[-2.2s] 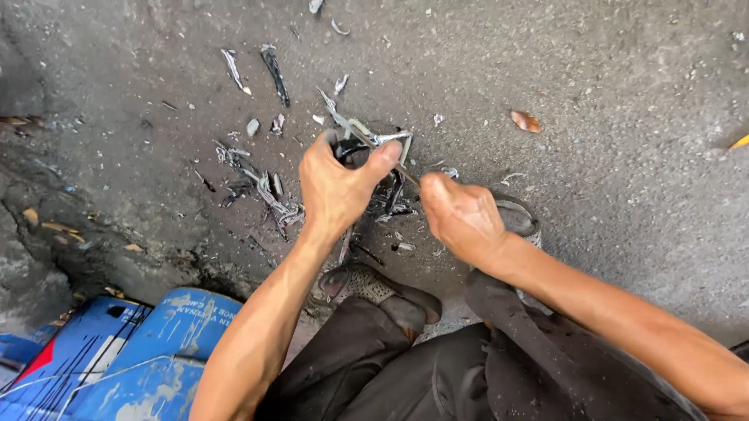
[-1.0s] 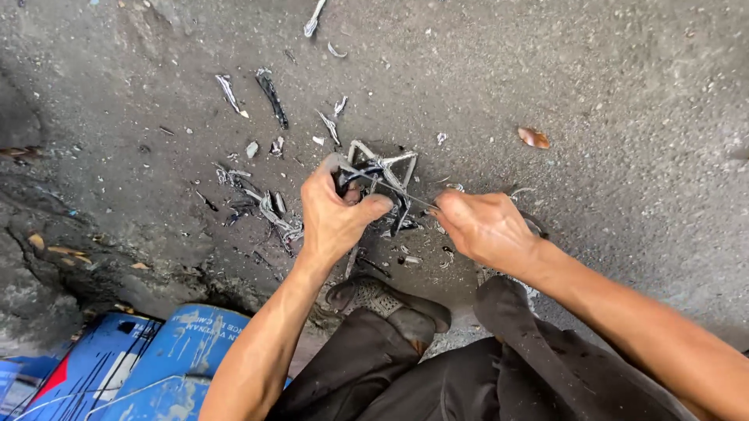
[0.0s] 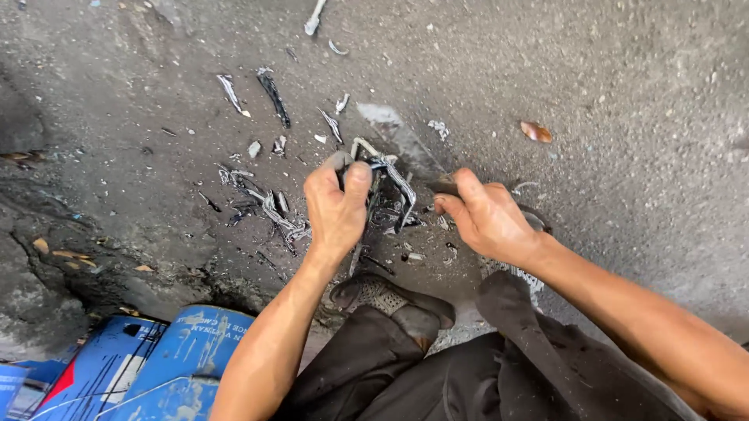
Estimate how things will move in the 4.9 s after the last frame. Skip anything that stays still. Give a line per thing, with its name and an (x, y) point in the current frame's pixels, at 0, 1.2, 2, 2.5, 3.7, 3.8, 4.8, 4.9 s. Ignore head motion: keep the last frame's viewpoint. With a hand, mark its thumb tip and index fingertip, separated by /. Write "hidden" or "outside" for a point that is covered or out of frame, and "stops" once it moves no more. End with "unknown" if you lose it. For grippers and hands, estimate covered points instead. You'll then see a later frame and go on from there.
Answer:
flat metal cleaver blade: (412, 146) (371, 157) (441, 133) (444, 125) (426, 172) (428, 170) (455, 156) (449, 166)
pronged metal rack with black coating: (382, 189) (383, 204) (356, 177) (347, 178) (346, 198) (349, 194) (351, 183) (351, 179)
left hand: (367, 171)/(353, 190) (342, 166)/(356, 184) (414, 190)/(388, 187) (390, 193)/(379, 189) (321, 193)/(325, 195) (325, 190)/(332, 188) (391, 220)/(365, 198) (390, 211)/(368, 195)
right hand: (444, 201)/(453, 192) (432, 185)/(430, 186) (449, 189)/(449, 189) (450, 186)/(453, 184) (449, 223)/(455, 212) (440, 225)/(444, 214) (465, 218)/(470, 205) (458, 227)/(465, 214)

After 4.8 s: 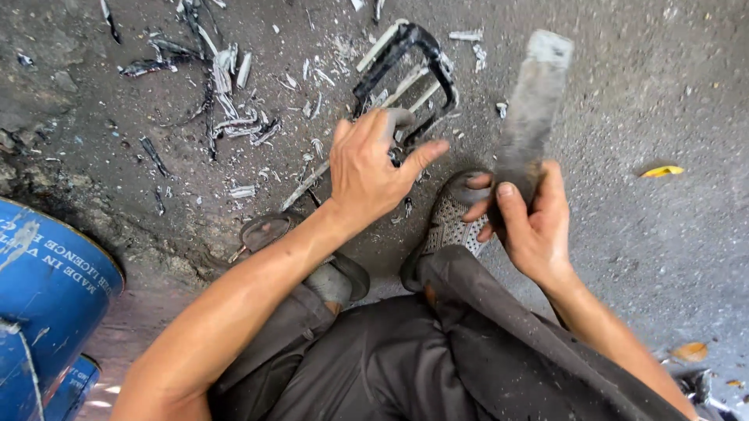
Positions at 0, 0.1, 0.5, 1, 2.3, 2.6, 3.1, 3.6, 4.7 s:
flat metal cleaver blade: (530, 117) (513, 125) (470, 115) (455, 125) (450, 120) (453, 117) (449, 113) (598, 82) (408, 118)
pronged metal rack with black coating: (405, 89) (406, 83) (395, 85) (386, 96) (397, 94) (401, 94) (399, 91) (381, 90) (381, 90)
left hand: (445, 153)/(405, 117) (447, 143)/(413, 114) (395, 103)/(392, 124) (354, 136)/(347, 146) (364, 128)/(364, 134) (366, 128)/(366, 137) (366, 125)/(365, 137) (420, 164)/(388, 133) (273, 112)/(276, 121)
right hand: (505, 183)/(511, 173) (489, 190)/(497, 180) (463, 178)/(476, 168) (454, 177)/(471, 167) (401, 175)/(413, 164) (400, 176)/(413, 158) (394, 174)/(419, 150) (547, 139)/(571, 109) (429, 159)/(443, 151)

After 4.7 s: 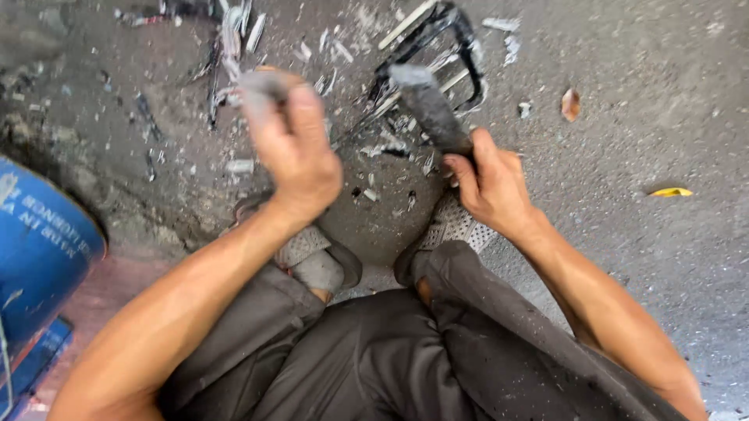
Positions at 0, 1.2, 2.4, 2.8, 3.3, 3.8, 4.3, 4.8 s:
flat metal cleaver blade: (433, 112) (545, 94) (537, 90) (543, 80) (584, 74) (567, 95) (567, 81) (576, 80)
pronged metal rack with black coating: (431, 64) (421, 75) (424, 74) (418, 78) (414, 79) (414, 79) (431, 75) (429, 78)
left hand: (300, 89)/(300, 100) (434, 133)/(419, 133) (426, 125)/(439, 135) (416, 111)/(434, 138) (490, 169)/(497, 164) (487, 131)/(456, 90) (491, 117)/(478, 110) (478, 110)/(470, 112)
right hand: (450, 157)/(465, 150) (509, 161)/(511, 144) (505, 157)/(504, 150) (511, 148)/(509, 135) (533, 151)/(535, 143) (533, 159)/(529, 152) (528, 152)/(523, 145) (536, 145)/(531, 141)

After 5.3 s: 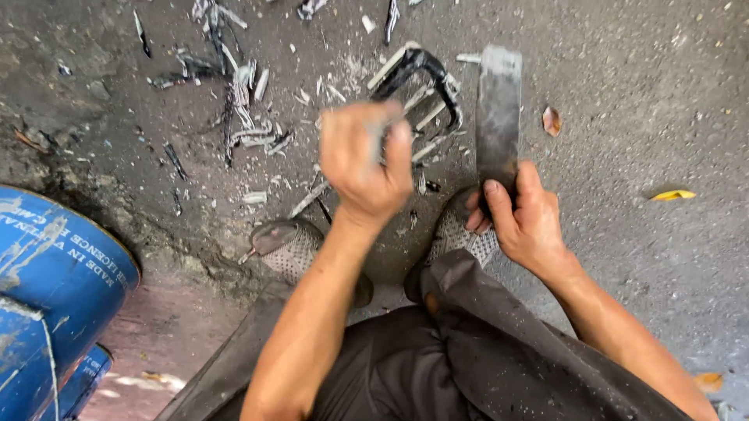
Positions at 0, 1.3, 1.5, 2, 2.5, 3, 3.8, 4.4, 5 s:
flat metal cleaver blade: (497, 120) (425, 164) (424, 172) (431, 172) (452, 157) (468, 151) (461, 147) (473, 139) (477, 135)
pronged metal rack with black coating: (417, 103) (438, 112) (442, 111) (446, 125) (447, 121) (453, 109) (439, 96) (449, 85) (454, 82)
left hand: (403, 120)/(396, 103) (403, 184)/(452, 44) (404, 176)/(460, 53) (403, 162)/(451, 67) (415, 168)/(454, 74) (453, 191)/(464, 23) (462, 183)/(429, 47) (479, 184)/(429, 17) (492, 180)/(437, 39)
right hand: (487, 182)/(492, 181) (429, 198)/(483, 138) (431, 207)/(484, 147) (430, 203)/(482, 140) (460, 184)/(498, 106) (492, 182)/(478, 89) (487, 176)/(467, 72) (509, 158)/(483, 100) (516, 150)/(498, 109)

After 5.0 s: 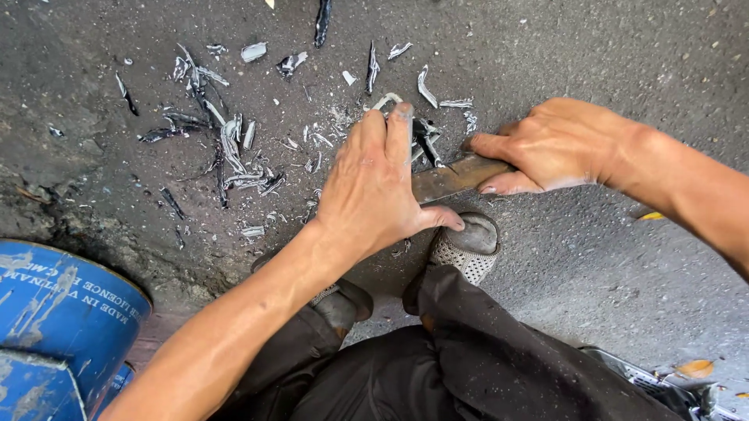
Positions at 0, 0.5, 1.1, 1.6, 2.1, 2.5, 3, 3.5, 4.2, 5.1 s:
flat metal cleaver blade: (451, 179) (456, 171) (454, 134) (446, 138) (498, 145) (452, 179) (439, 187) (426, 176) (450, 178) (469, 197)
pronged metal rack with black coating: (419, 140) (417, 137) (421, 131) (417, 134) (400, 150) (410, 146) (413, 142) (409, 142) (413, 151) (414, 154)
left hand: (459, 230)/(399, 106) (474, 205)/(387, 103) (469, 177)/(401, 101) (465, 181)/(398, 95) (407, 217)/(383, 191) (458, 222)/(380, 88) (456, 208)/(399, 96) (449, 188)/(396, 112) (452, 198)/(414, 112) (441, 182)/(432, 115)
right hand: (485, 195)/(470, 151) (485, 193)/(489, 137) (470, 163)/(488, 105) (484, 123)/(501, 78) (540, 194)/(571, 171) (494, 203)/(507, 181) (482, 211)/(501, 189) (469, 198)/(487, 162) (512, 176)/(492, 141) (538, 115)/(530, 109)

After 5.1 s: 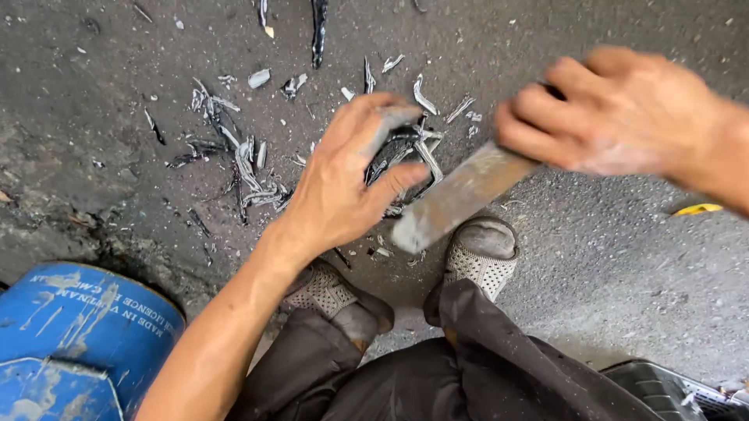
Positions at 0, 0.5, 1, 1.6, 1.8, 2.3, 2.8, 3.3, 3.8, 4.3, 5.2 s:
flat metal cleaver blade: (466, 194) (443, 183) (432, 164) (453, 175) (423, 198) (478, 146) (455, 144) (455, 137) (597, 132) (520, 143) (532, 141)
pronged metal rack with black coating: (401, 154) (397, 167) (396, 168) (397, 162) (402, 157) (393, 167) (393, 167) (395, 164) (397, 160) (390, 156) (394, 152)
left hand: (428, 180)/(415, 114) (438, 232)/(367, 130) (436, 228)/(368, 150) (436, 228)/(374, 131) (443, 227)/(376, 124) (403, 191)/(353, 140) (349, 156)/(357, 143) (367, 150)/(370, 138) (378, 206)/(377, 200) (428, 174)/(432, 174) (420, 157)/(433, 168)
right hand: (532, 104)/(521, 99) (470, 216)/(475, 199) (449, 198)/(465, 198) (466, 211)/(477, 203) (480, 215)/(475, 200) (481, 183)/(496, 183) (463, 182)/(462, 176) (451, 184)/(450, 187) (549, 186)/(534, 193) (494, 194)/(487, 199) (504, 194)/(499, 190)

